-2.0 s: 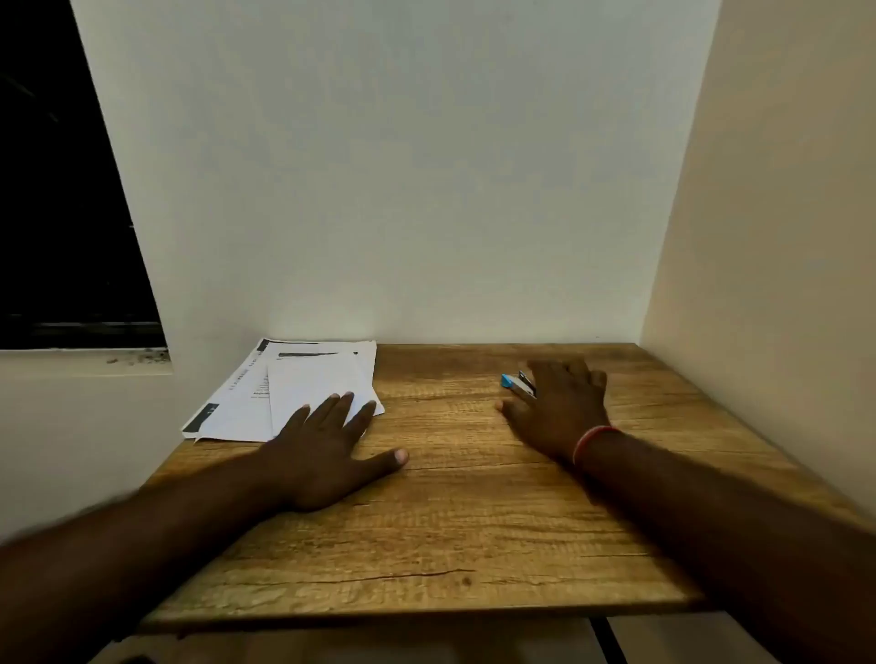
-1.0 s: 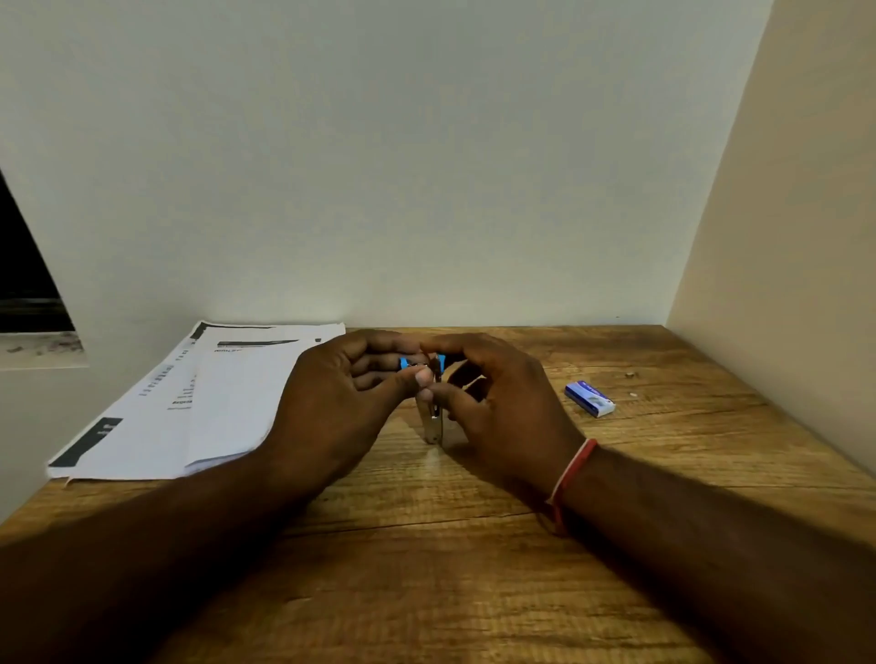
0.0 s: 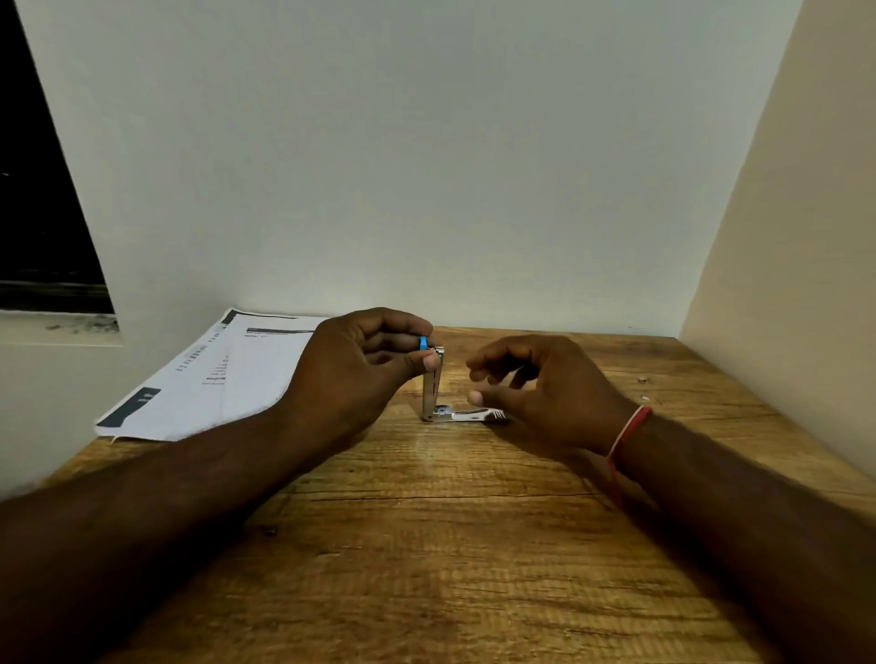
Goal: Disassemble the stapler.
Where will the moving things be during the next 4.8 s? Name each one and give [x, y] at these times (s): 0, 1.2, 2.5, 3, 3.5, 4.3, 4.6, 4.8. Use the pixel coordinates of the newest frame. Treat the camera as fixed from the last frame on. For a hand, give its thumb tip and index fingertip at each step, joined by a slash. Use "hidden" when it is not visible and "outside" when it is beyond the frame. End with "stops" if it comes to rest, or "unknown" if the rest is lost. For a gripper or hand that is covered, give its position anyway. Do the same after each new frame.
metal stapler with blue tips: [438, 401] [446, 409] [461, 411] [467, 418] [463, 408] [446, 444] [446, 446] [440, 448]
left hand: [433, 363]/[425, 333] [457, 370]/[449, 343] [474, 422]/[491, 389] [472, 422]/[477, 401] [469, 405]/[461, 362] [456, 393]/[457, 357] stops
right hand: [471, 397]/[472, 370] [458, 369]/[460, 372] [465, 405]/[436, 390] [469, 418]/[438, 377] [484, 365]/[471, 357] [475, 363]/[464, 380] [476, 367]/[470, 384] [476, 370]/[470, 387]

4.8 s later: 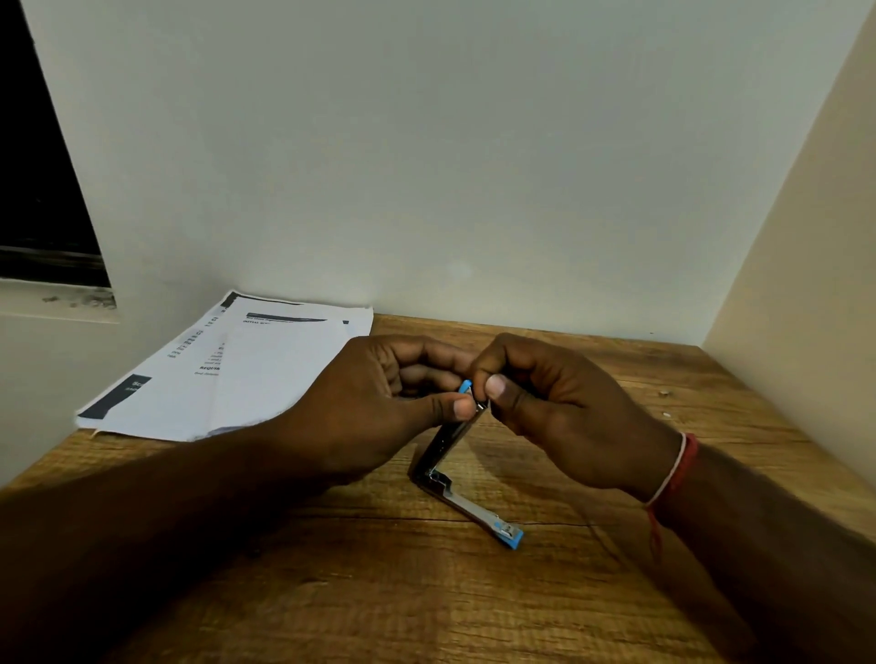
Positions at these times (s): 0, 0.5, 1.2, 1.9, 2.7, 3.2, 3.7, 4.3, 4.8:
metal stapler with blue tips: [445, 468] [448, 445] [455, 429] [459, 432] [463, 420] [461, 422] [461, 408] [461, 431] [424, 397]
left hand: [467, 408]/[473, 367] [462, 400]/[466, 358] [461, 392]/[466, 345] [461, 389]/[471, 348] [464, 420]/[480, 388] [461, 426]/[479, 402] [462, 406]/[470, 376] [459, 415]/[471, 389] [423, 343]/[413, 310]
right hand: [489, 384]/[482, 402] [505, 363]/[495, 375] [529, 359]/[516, 341] [486, 346]/[466, 360] [478, 415]/[449, 423] [487, 431]/[489, 432] [479, 406]/[476, 403] [475, 424]/[506, 403] [484, 410]/[496, 398]

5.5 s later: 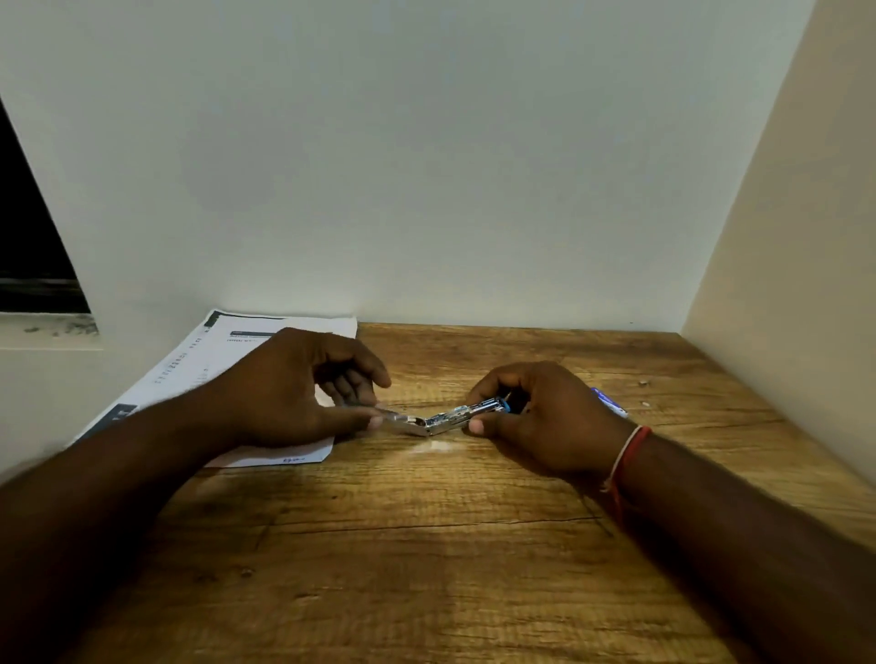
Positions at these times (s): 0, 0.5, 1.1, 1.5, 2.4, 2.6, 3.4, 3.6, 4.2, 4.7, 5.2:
metal stapler with blue tips: [431, 423] [434, 428] [435, 432] [434, 432] [419, 422] [434, 405] [415, 383] [417, 376] [426, 413] [435, 396] [425, 419]
left hand: [379, 422]/[384, 384] [433, 447]/[440, 404] [441, 454]/[464, 406] [440, 454]/[439, 422] [434, 451]/[419, 417] [433, 419]/[417, 409] [432, 404]/[416, 393] [430, 409]/[413, 376] [419, 440]/[416, 400] [411, 391]/[415, 396] [409, 401]/[414, 406]
right hand: [471, 425]/[477, 415] [481, 418]/[469, 402] [475, 423]/[465, 405] [471, 421]/[463, 406] [483, 392]/[478, 381] [482, 386]/[478, 375] [484, 391]/[493, 375] [485, 388]/[493, 376] [470, 432]/[464, 413] [475, 391]/[471, 384] [468, 405]/[464, 409]

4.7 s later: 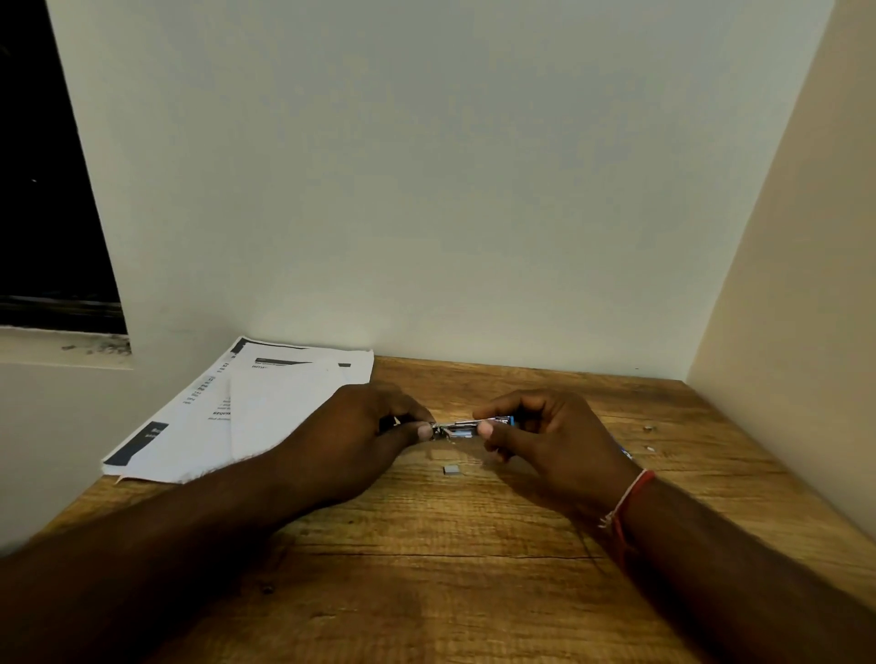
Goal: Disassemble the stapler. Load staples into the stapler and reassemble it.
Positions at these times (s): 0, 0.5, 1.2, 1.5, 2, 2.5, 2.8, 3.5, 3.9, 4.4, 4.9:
metal stapler with blue tips: [456, 429] [443, 450] [434, 471] stops
small blue staple box: [626, 452] [626, 452] [626, 452] [588, 439] [480, 430] [478, 433] [473, 446] [434, 509] stops
left hand: [426, 424]/[430, 429] [423, 434]/[427, 438] [414, 397]/[418, 391] [416, 394]/[420, 385] [453, 415]/[442, 421] [453, 410]/[438, 429] [463, 479]/[458, 431] [428, 515]/[420, 485] [426, 520]/[417, 493] stops
right hand: [487, 426]/[484, 420] [479, 440]/[475, 444] [559, 422]/[593, 423] [577, 445]/[594, 434] [471, 436]/[472, 383] [462, 448]/[468, 374] [464, 463]/[466, 380] [465, 499]/[464, 492] [470, 505]/[467, 506] [464, 504]/[459, 499] [457, 507]/[450, 490]

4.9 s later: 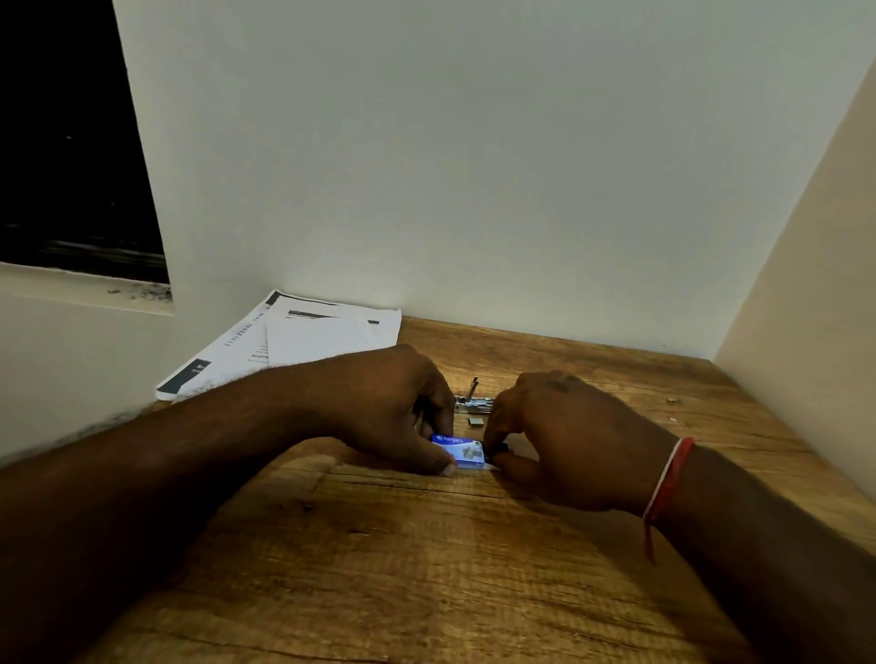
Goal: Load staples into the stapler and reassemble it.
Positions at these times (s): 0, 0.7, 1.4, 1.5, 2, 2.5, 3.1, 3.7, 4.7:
strip of staples: hidden [493, 395] [496, 375] [494, 375] [491, 375] [487, 375] [497, 389] hidden hidden
left hand: [453, 458]/[443, 439] [481, 402]/[497, 381] [481, 375]/[483, 364] [479, 377]/[483, 358] [464, 390]/[474, 353] [474, 380]/[481, 366] [462, 390]/[477, 357] [465, 390]/[485, 367] [467, 388]/[475, 370]
right hand: [483, 452]/[476, 438] [502, 404]/[491, 406] [510, 385]/[493, 379] [512, 376]/[497, 372] [511, 380]/[506, 379] [503, 386]/[496, 371] [505, 393]/[502, 365] [490, 402]/[491, 355] [508, 413]/[492, 405]

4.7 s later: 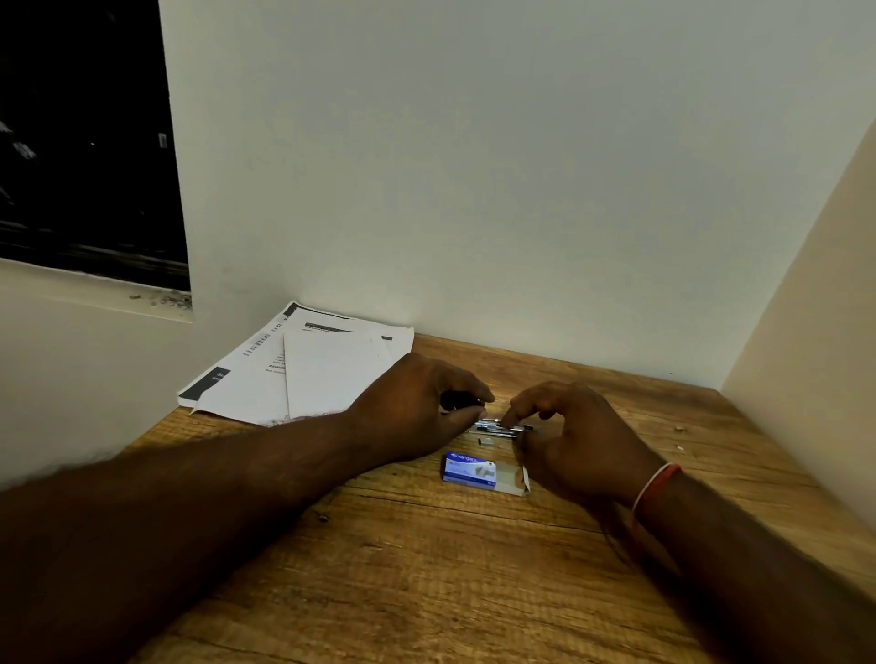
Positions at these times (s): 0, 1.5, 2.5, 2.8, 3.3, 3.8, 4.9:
left hand: [480, 407]/[488, 389] [495, 429]/[509, 420] [465, 430]/[476, 409] [466, 429]/[474, 406] [483, 437]/[472, 429] [472, 492]/[456, 450] [478, 481]/[468, 443]
right hand: [520, 434]/[504, 425] [517, 437]/[517, 431] [496, 451]/[490, 434] [496, 447]/[495, 443] [510, 464]/[498, 434] [526, 441]/[522, 449] [507, 489]/[504, 460]

